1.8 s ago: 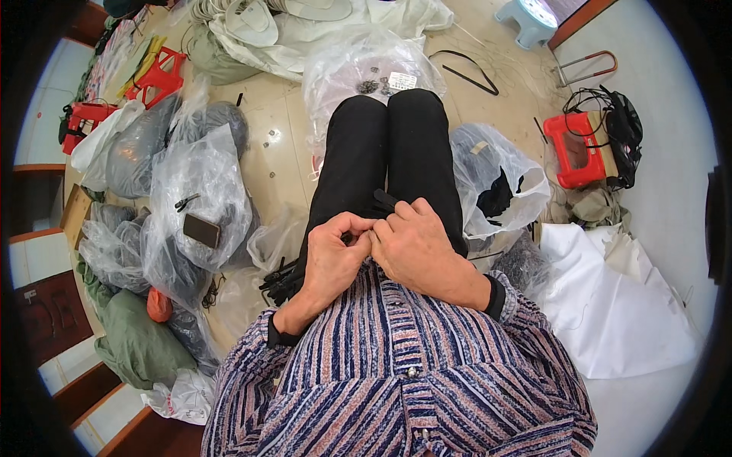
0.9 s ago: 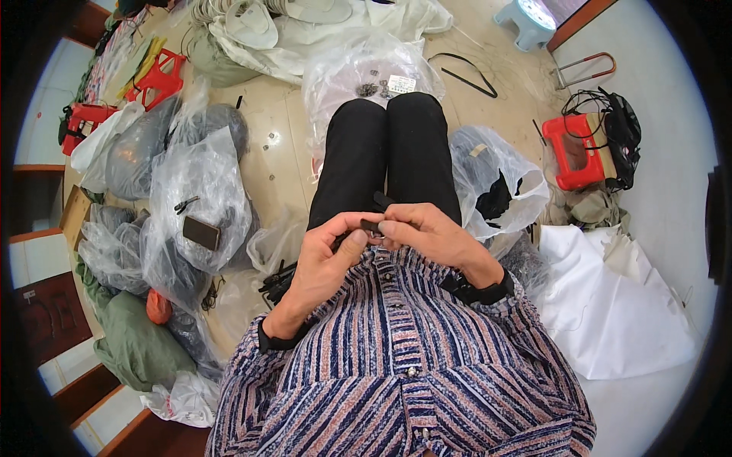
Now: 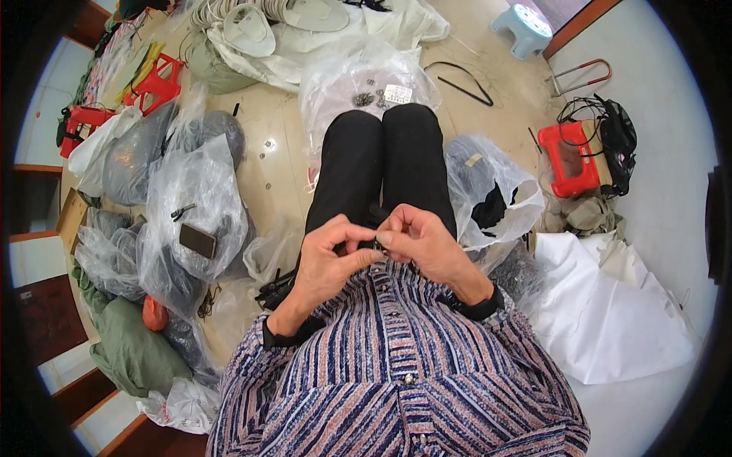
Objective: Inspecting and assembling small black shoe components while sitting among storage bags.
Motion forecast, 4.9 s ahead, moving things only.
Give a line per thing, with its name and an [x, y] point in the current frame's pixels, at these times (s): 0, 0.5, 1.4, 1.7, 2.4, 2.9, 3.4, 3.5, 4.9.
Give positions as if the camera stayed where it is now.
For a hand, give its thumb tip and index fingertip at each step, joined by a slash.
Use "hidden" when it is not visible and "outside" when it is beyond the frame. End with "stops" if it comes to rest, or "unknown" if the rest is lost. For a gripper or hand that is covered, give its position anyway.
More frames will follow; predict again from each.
black shoe strap with buckle: [375, 243] [370, 247] [375, 241] [370, 241] [345, 236] [263, 302] hidden hidden hidden
left hand: [377, 256]/[376, 236] [379, 258]/[379, 237] [367, 239]/[369, 239] [369, 240]/[356, 236] [338, 243]/[327, 246] [256, 305]/[260, 304] [260, 302]/[261, 299] [251, 294]/[253, 287] [341, 223]/[346, 214]
right hand: [383, 234]/[383, 234] [379, 242]/[383, 229] [384, 240]/[381, 241] [377, 235]/[381, 229] [355, 233]/[356, 232] [353, 233]/[352, 233] [399, 205]/[398, 203] [390, 220]/[390, 216] [390, 226]/[386, 215]

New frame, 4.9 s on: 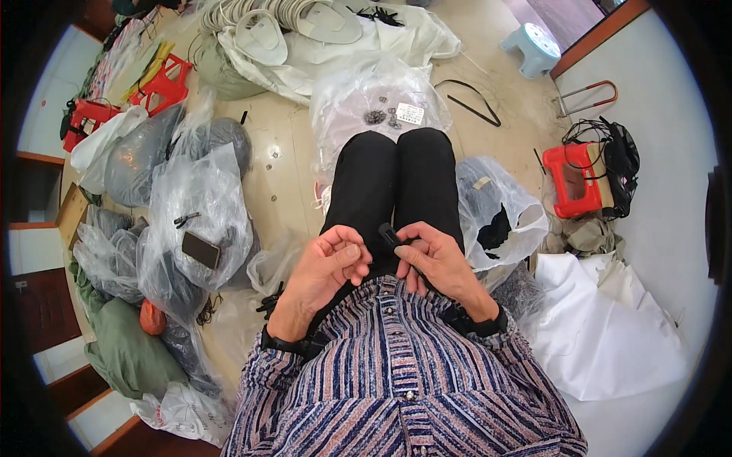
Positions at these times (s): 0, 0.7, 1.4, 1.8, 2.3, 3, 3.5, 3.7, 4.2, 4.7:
black shoe strap: [391, 239] [386, 246] [376, 259] [376, 260] [367, 274] [372, 315] [373, 321] [373, 322] [372, 308] hidden
small metal buckle: hidden [352, 237] [357, 248] [362, 250] [379, 278] [387, 318] [388, 324] hidden hidden hidden
left hand: [356, 248]/[360, 239] [347, 239]/[353, 224] [355, 253]/[364, 239] [357, 255]/[367, 241] [376, 287]/[378, 270] [383, 325]/[384, 308] [384, 333]/[384, 314] [386, 333]/[386, 317] [390, 319]/[387, 308] [383, 283]/[379, 274]
right hand: [403, 252]/[398, 241] [396, 257]/[389, 247] [392, 269]/[381, 263] [391, 268]/[380, 263] [389, 282]/[386, 285] [394, 318]/[397, 333] [394, 322]/[395, 337] [393, 322]/[395, 336] [391, 308]/[396, 321] [374, 285]/[397, 278]

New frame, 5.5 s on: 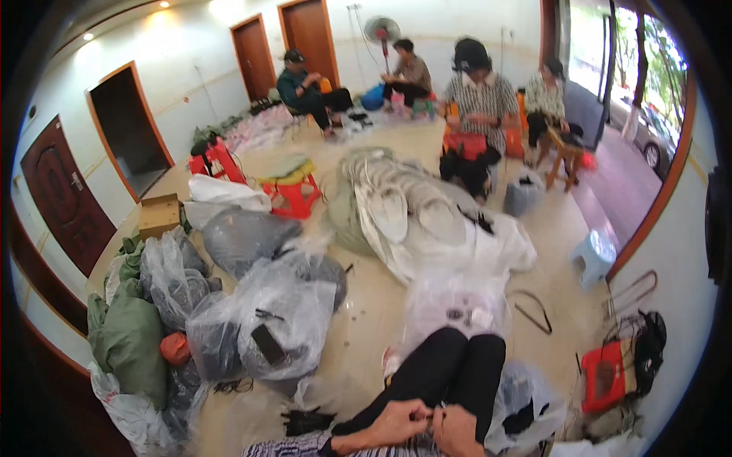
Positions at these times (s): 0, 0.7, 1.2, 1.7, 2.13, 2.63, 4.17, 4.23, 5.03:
black shoe strap: hidden [438, 403] [440, 403] [406, 408] [402, 422] [417, 422] [425, 420] [425, 421] [421, 416]
small metal buckle: hidden [434, 404] [435, 405] [433, 410] [431, 415] [429, 420] hidden hidden hidden
left hand: [428, 422]/[425, 416] [427, 403]/[435, 398] [431, 402]/[433, 401] [426, 408]/[424, 410] [417, 422]/[421, 420] [421, 421]/[426, 416] [428, 428]/[431, 416] [428, 429]/[432, 418] [414, 422]/[416, 407]
right hand: [431, 413]/[436, 416] [450, 391]/[442, 412] [447, 392]/[438, 412] [427, 408]/[430, 408] [418, 426]/[424, 427] [438, 414]/[437, 417] [436, 420]/[434, 420] [436, 421]/[436, 419] [434, 423]/[429, 429]

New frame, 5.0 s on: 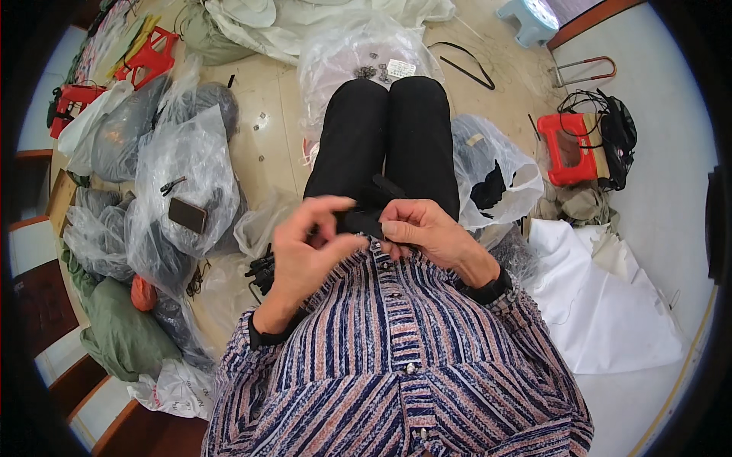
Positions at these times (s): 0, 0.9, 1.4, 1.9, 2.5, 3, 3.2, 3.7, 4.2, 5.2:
black shoe strap: [360, 223] [352, 209] [255, 206] [270, 270] hidden hidden hidden hidden hidden hidden
small metal buckle: hidden [358, 210] [252, 206] [270, 270] hidden hidden hidden hidden hidden hidden
black shoe strap: hidden hidden hidden hidden hidden hidden [384, 196] [369, 204] [365, 211] [348, 237]
small metal buckle: hidden hidden hidden hidden hidden [302, 195] [316, 197] [339, 197] [345, 204] [363, 242]
left hand: [355, 236]/[347, 210] [344, 203]/[335, 215] [238, 209]/[238, 223] [261, 271]/[263, 280] [246, 238]/[246, 227] [298, 197]/[310, 173] [311, 201]/[319, 183] [335, 200]/[341, 182] [342, 210]/[347, 191] [364, 251]/[365, 230]
right hand: [382, 230]/[381, 239] [372, 210]/[370, 220] [355, 221]/[360, 229] [377, 204]/[378, 214] [391, 212]/[387, 203] [392, 220]/[385, 214] [396, 211]/[390, 207] [390, 216]/[380, 209] [390, 220]/[376, 216] [376, 243]/[376, 250]

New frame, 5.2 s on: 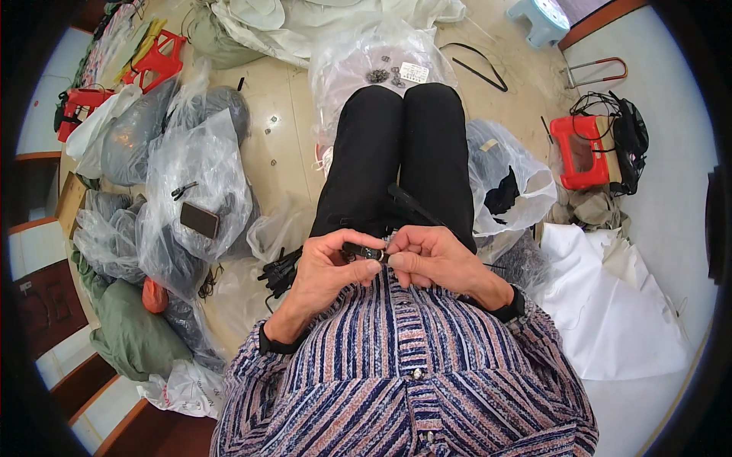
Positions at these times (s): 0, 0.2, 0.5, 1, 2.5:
black shoe strap: [364, 251] [369, 271] [371, 286] [372, 289] [392, 218]
small metal buckle: [379, 256] [386, 275] [389, 287] hidden [384, 226]
left hand: [380, 265]/[381, 244] [383, 283]/[386, 263] [387, 296]/[388, 276] [390, 298]/[391, 279] [392, 230]/[391, 215]
right hand: [392, 258]/[392, 264] [393, 274]/[394, 281] [395, 286]/[396, 293] [392, 287]/[395, 295] [400, 201]/[408, 240]

